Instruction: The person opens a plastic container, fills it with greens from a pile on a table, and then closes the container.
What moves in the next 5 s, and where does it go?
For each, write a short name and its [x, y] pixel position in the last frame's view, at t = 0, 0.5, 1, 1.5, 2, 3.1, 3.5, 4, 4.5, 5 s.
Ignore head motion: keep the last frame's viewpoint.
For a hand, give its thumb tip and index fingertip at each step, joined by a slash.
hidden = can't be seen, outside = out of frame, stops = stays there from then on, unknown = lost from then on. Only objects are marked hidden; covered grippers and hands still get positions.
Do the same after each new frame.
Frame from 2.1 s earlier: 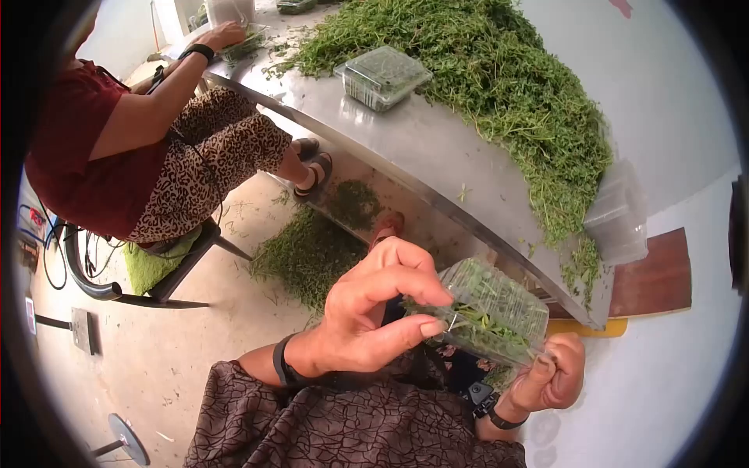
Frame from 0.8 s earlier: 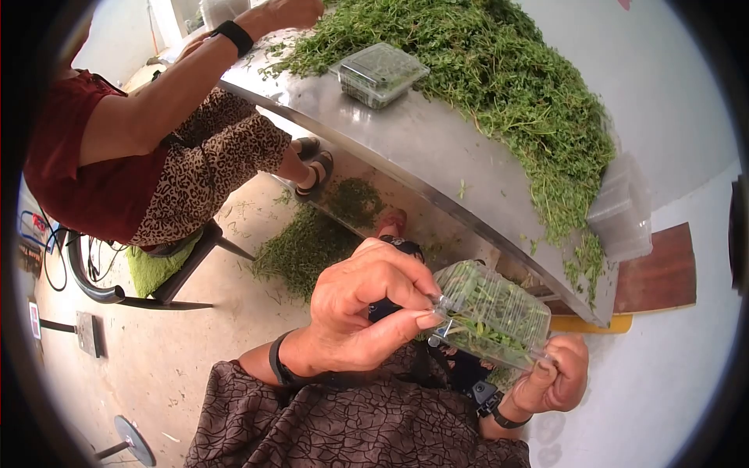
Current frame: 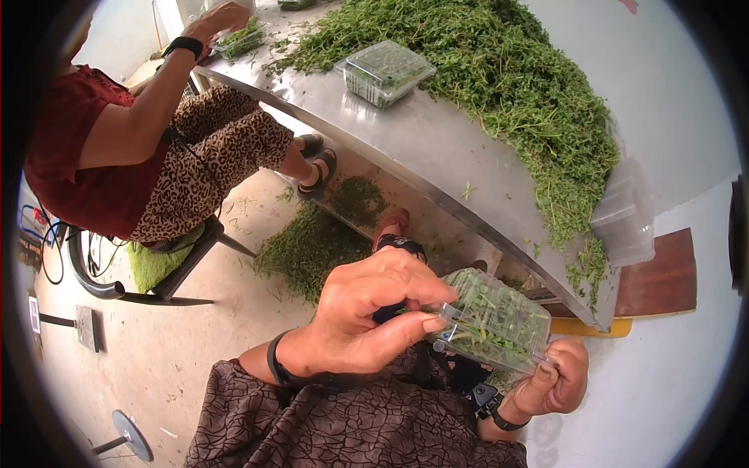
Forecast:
clear plastic clamshell container: [493, 321] [492, 320] [492, 322] [495, 310] [507, 305] [525, 208] [521, 207] [521, 206] [520, 202] [502, 199]
left hand: [435, 322]/[444, 294] [440, 321]/[444, 303] [437, 321]/[445, 309] [443, 319]/[451, 275] [445, 302]/[457, 276] [513, 199]/[523, 185] [510, 199]/[528, 190] [509, 200]/[525, 191] [507, 194]/[521, 189] [477, 170]/[471, 165]
right hand: [543, 366]/[552, 352] [542, 364]/[552, 350] [545, 362]/[552, 350] [549, 354]/[555, 348] [554, 354]/[563, 350] [552, 210]/[564, 189] [546, 205]/[555, 189] [547, 206]/[554, 196] [546, 201]/[554, 194] [536, 219]/[553, 187]

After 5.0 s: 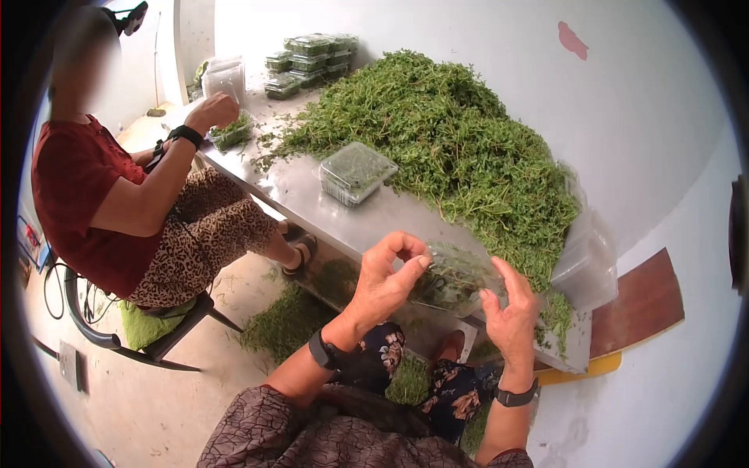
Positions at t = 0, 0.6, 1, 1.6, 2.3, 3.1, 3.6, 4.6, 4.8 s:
clear plastic clamshell container: [454, 278] [455, 262] [452, 257] [454, 250] [458, 243] [350, 149] stops
left hand: [426, 260]/[421, 256] [418, 263]/[408, 240] [447, 287]/[425, 240] [447, 274]/[425, 232] [457, 266]/[432, 239] [330, 139]/[313, 136] [306, 149]/[291, 146] [424, 251]/[421, 236] [423, 251]/[418, 241]
right hand: [484, 292]/[495, 263] [486, 274]/[482, 278] [483, 281]/[472, 285] [483, 277]/[471, 267] [477, 284]/[469, 268] [462, 291]/[458, 280] [459, 293]/[456, 279] [590, 267]/[595, 256] [586, 268]/[587, 261]

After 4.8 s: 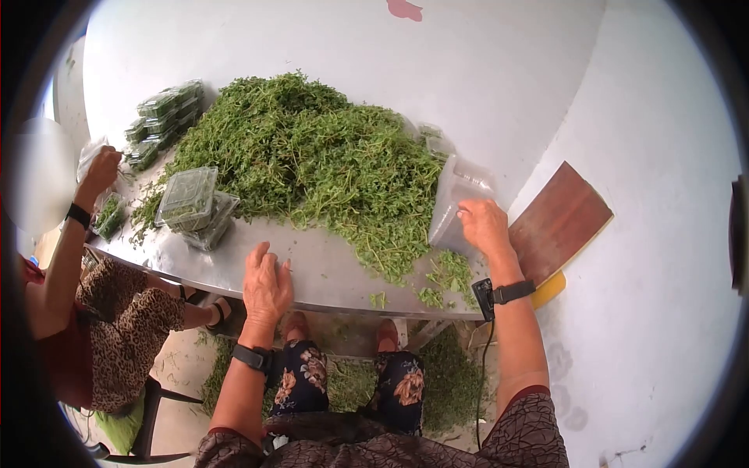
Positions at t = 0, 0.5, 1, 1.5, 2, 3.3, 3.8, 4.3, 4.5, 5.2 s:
clear plastic clamshell container: [465, 190] [463, 190] [464, 185] [467, 182] [472, 182] [495, 162] [391, 234] [323, 250] [309, 238] [293, 244]
left hand: [283, 266]/[274, 259] [282, 266]/[275, 265] [280, 266]/[274, 265] [281, 266]/[275, 264] [287, 264]/[281, 251] [449, 242]/[460, 216] [367, 301]/[358, 255] [340, 293]/[304, 256] [292, 270]/[278, 251] [270, 271]/[263, 277]
right hand: [461, 215]/[460, 207] [478, 185]/[477, 186] [490, 155]/[489, 158] [495, 157]/[493, 155] [500, 161]/[499, 159] [562, 160]/[553, 157] [466, 239]/[450, 237] [333, 270]/[328, 261] [320, 291]/[331, 268] [353, 304]/[358, 288]

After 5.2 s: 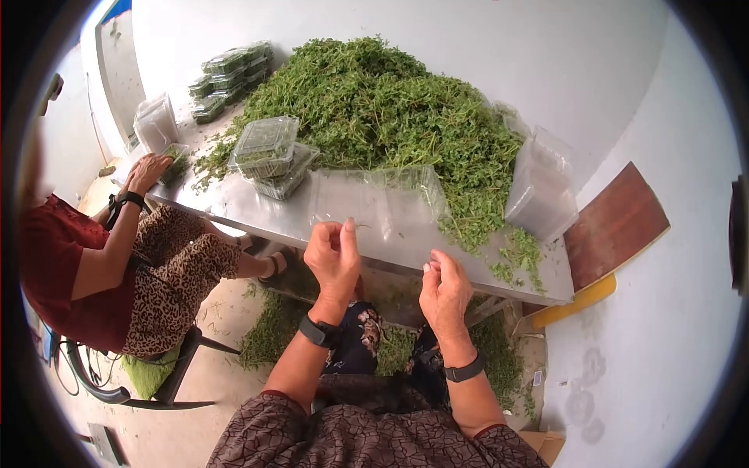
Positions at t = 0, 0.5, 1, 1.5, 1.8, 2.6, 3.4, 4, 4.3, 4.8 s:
clear plastic clamshell container: [377, 199] [378, 195] [377, 195] [369, 199] [364, 200] [366, 197] [366, 197] [365, 199] [364, 198] [360, 195]
handful of leafy greens: hidden hidden hidden hidden hidden [471, 163] [468, 177] [484, 157] [457, 162] [416, 194]
left hand: [349, 224]/[341, 230] [391, 234]/[401, 207] [372, 228]/[393, 213] [374, 235]/[383, 227] stops
right hand: [428, 267]/[435, 252] [430, 266]/[430, 258] [434, 265]/[434, 255] [458, 187]/[455, 155] [429, 168]/[409, 143] [478, 168]/[481, 155] [461, 192]/[455, 169] [477, 153]/[472, 139] [448, 156]/[440, 136] [404, 181]/[417, 170]

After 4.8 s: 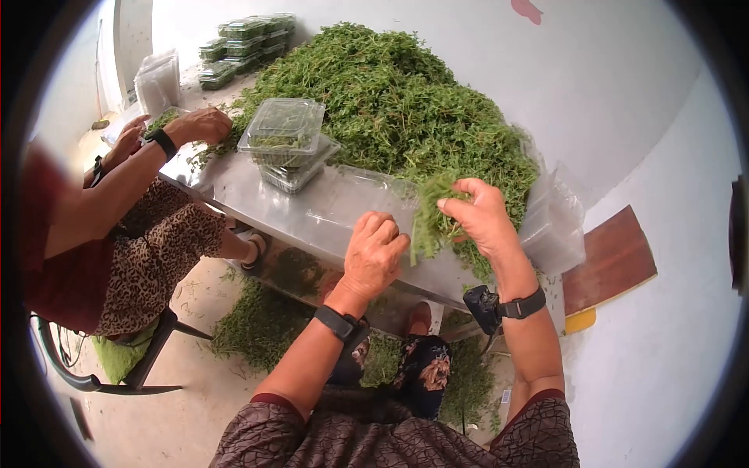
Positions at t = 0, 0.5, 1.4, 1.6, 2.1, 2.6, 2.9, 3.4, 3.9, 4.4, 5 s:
clear plastic clamshell container: [384, 205] [388, 208] [390, 209] [391, 210] [393, 211] [396, 210] [400, 213] [406, 212] [401, 211] [410, 210] [399, 206]
handful of leafy greens: [435, 211] [424, 218] [413, 219] [415, 222] [416, 219] [417, 217] [417, 217] [417, 217] [422, 216] [432, 216] [425, 208]
left hand: [396, 252]/[402, 243] [396, 250]/[403, 243] [395, 251]/[406, 240] [394, 250]/[404, 239] [393, 247]/[405, 239] [386, 241]/[404, 227] [389, 242]/[409, 220] [417, 258]/[427, 240] [415, 255]/[410, 246] [455, 257]/[442, 230] [455, 248]/[428, 235]
right hand: [439, 201]/[448, 189] [445, 234]/[451, 212] [432, 243]/[418, 236] [447, 234]/[435, 218] [437, 246]/[438, 248] [455, 256]/[455, 242] [460, 281]/[461, 270] [456, 285]/[462, 273] stops

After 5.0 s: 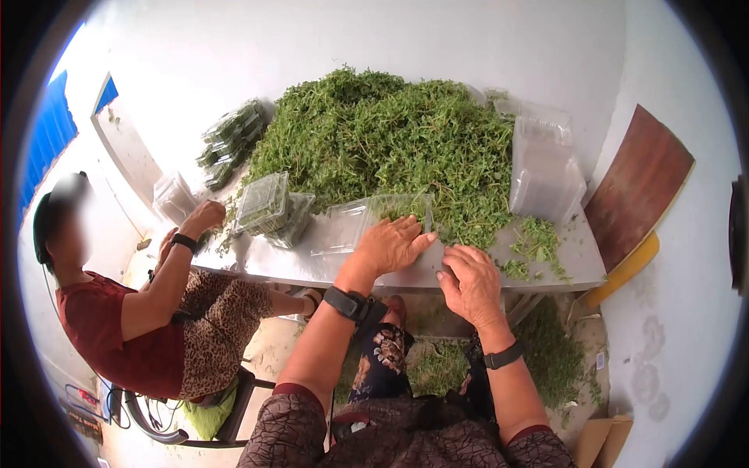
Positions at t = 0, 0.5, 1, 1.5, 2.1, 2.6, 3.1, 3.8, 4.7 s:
left hand: [432, 239]/[414, 236] [386, 243]/[379, 218] [371, 263]/[355, 226] [373, 259]/[352, 222] [374, 262]/[358, 226] [375, 265]/[359, 226] [374, 267]/[362, 227] [372, 267]/[361, 226] [386, 245]/[378, 223]

